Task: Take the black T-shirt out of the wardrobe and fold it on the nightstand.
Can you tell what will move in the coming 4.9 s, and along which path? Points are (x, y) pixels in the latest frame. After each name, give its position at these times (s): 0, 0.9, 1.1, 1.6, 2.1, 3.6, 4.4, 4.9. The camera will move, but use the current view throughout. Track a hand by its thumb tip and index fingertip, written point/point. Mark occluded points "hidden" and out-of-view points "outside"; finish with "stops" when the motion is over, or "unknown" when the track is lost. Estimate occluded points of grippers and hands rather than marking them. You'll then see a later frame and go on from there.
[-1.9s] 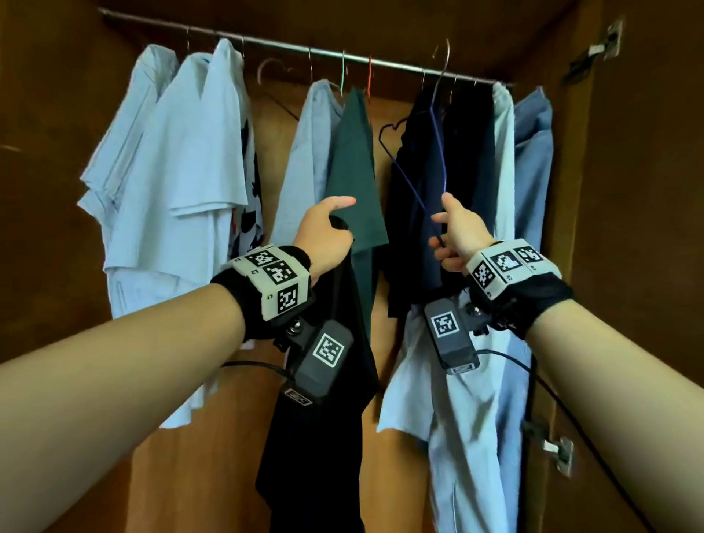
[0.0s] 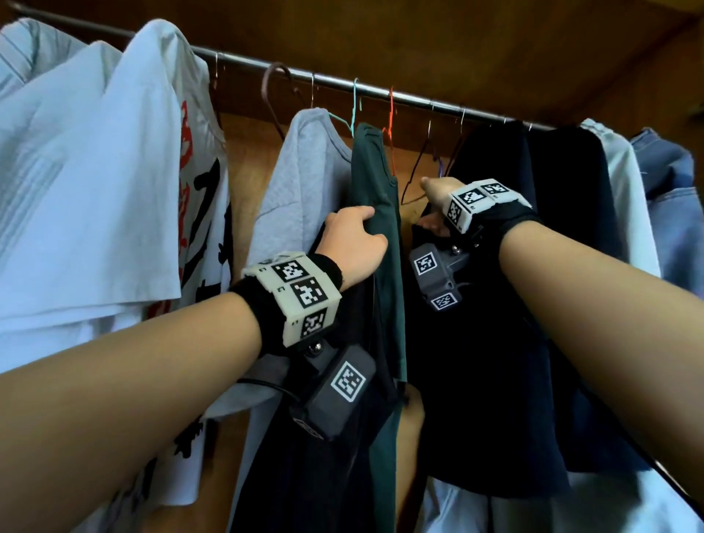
black T-shirt: (313, 451) outside hidden hidden hidden hidden hidden hidden
left hand: (387, 236)/(385, 215) outside/(353, 519) outside unknown
right hand: (415, 183)/(417, 190) outside unknown

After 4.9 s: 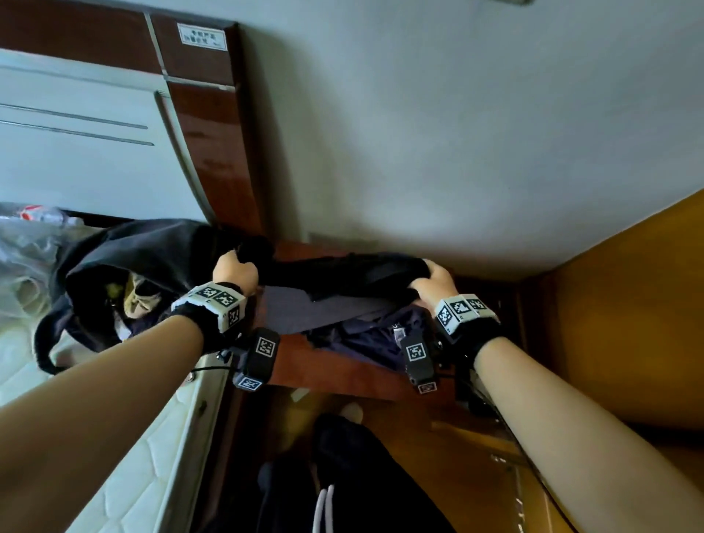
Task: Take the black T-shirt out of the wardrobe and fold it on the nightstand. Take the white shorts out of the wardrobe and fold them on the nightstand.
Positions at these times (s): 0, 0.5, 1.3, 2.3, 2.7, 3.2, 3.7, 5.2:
black T-shirt: (336, 284) (361, 305) (354, 337) hidden hidden hidden hidden hidden
left hand: (248, 267)/(250, 267) (290, 301)/(288, 298) (314, 369)/(320, 354) unknown
right hand: (409, 288)/(400, 267) (432, 320)/(437, 311) (403, 423)/(395, 415) unknown

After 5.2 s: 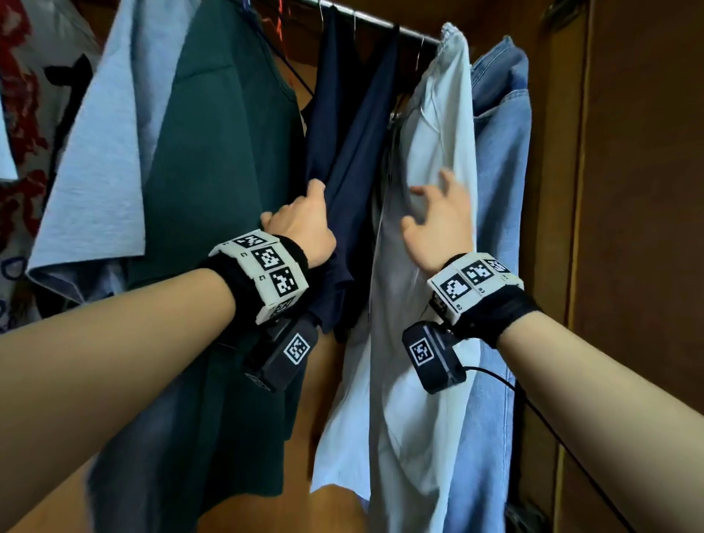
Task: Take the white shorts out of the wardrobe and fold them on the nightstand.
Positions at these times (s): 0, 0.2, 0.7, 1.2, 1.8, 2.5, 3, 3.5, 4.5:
white drawstring shorts: (418, 308) (423, 295) (401, 342) (414, 343) (395, 325) (433, 317) (439, 259) (423, 243) (421, 391)
brown wire hanger: hidden hidden hidden hidden hidden hidden (424, 65) (417, 60) (422, 124)
dark navy garments: (347, 176) (355, 181) (365, 172) (378, 168) (367, 169) (370, 195) (365, 207) (366, 209) (366, 160)
left hand: (322, 229)/(319, 194) (318, 232)/(329, 159) (391, 224)/(388, 222) (436, 229)/(400, 232) (394, 250)/(383, 266) (390, 168)/(395, 141) (405, 93)/(407, 63) (395, 100)/(396, 83) (363, 223)/(380, 185)
right hand: (406, 216)/(413, 184) (438, 222)/(458, 192) (391, 243)/(386, 212) (453, 246)/(461, 228) (476, 243)/(483, 217) (452, 151)/(473, 135) (464, 47)/(475, 46) (447, 45)/(447, 58) (472, 125)/(472, 161)

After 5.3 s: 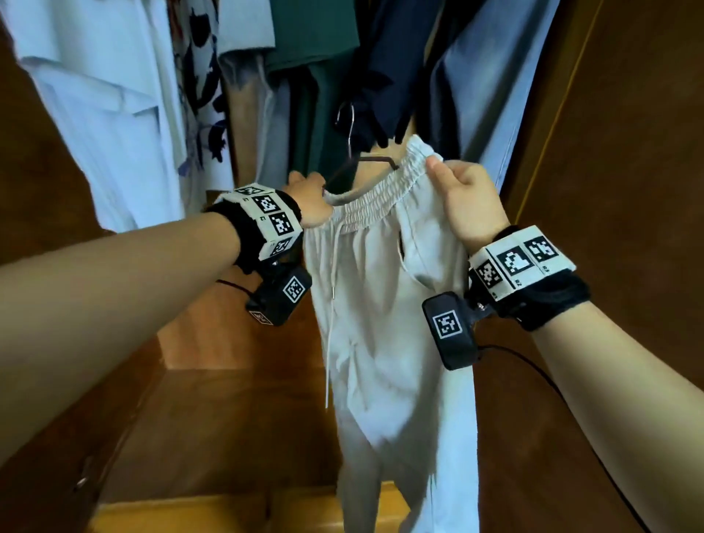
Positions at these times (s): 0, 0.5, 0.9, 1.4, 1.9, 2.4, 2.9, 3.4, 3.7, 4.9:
white drawstring shorts: (391, 330) (292, 496) outside outside outside outside outside outside outside outside
brown wire hanger: (357, 163) (222, 273) (140, 307) (181, 402) (154, 443) (182, 453) (206, 467) (189, 491) (194, 496) (233, 403)
left hand: (326, 205)/(318, 187) (202, 293)/(165, 280) (115, 304)/(110, 313) (160, 408)/(124, 435) (15, 479)/(5, 446) (67, 467)/(23, 446) (99, 453)/(57, 437) (50, 451)/(55, 459) (4, 468)/(23, 498) outside/(20, 482)
right hand: (426, 153)/(429, 190) (376, 281)/(378, 334) (345, 308)/(374, 379) (193, 387)/(183, 388) (150, 422)/(147, 480) (187, 426)/(180, 488) (211, 439)/(200, 508) (196, 460)/(187, 531) (200, 467)/(202, 529) (308, 401)/(278, 444)

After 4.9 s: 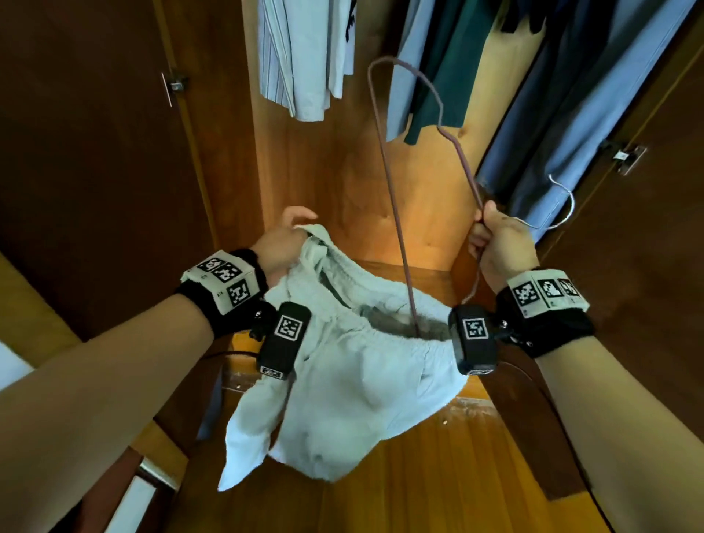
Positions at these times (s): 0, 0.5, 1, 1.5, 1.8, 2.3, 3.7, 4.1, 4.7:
white drawstring shorts: (341, 374) (358, 360) (391, 385) (432, 343) (464, 287) (538, 172) outside (562, 17) (550, 58)
brown wire hanger: (440, 198) (454, 130) (427, 156) (556, 87) outside outside outside hidden hidden
left hand: (314, 237)/(323, 222) (397, 231)/(392, 211) (395, 188)/(398, 215) (469, 174)/(477, 194) (561, 125)/(557, 124) outside outside unknown
right hand: (491, 202)/(478, 218) (519, 104)/(486, 121) (466, 207)/(448, 220) (610, 182)/(599, 197) outside outside outside unknown

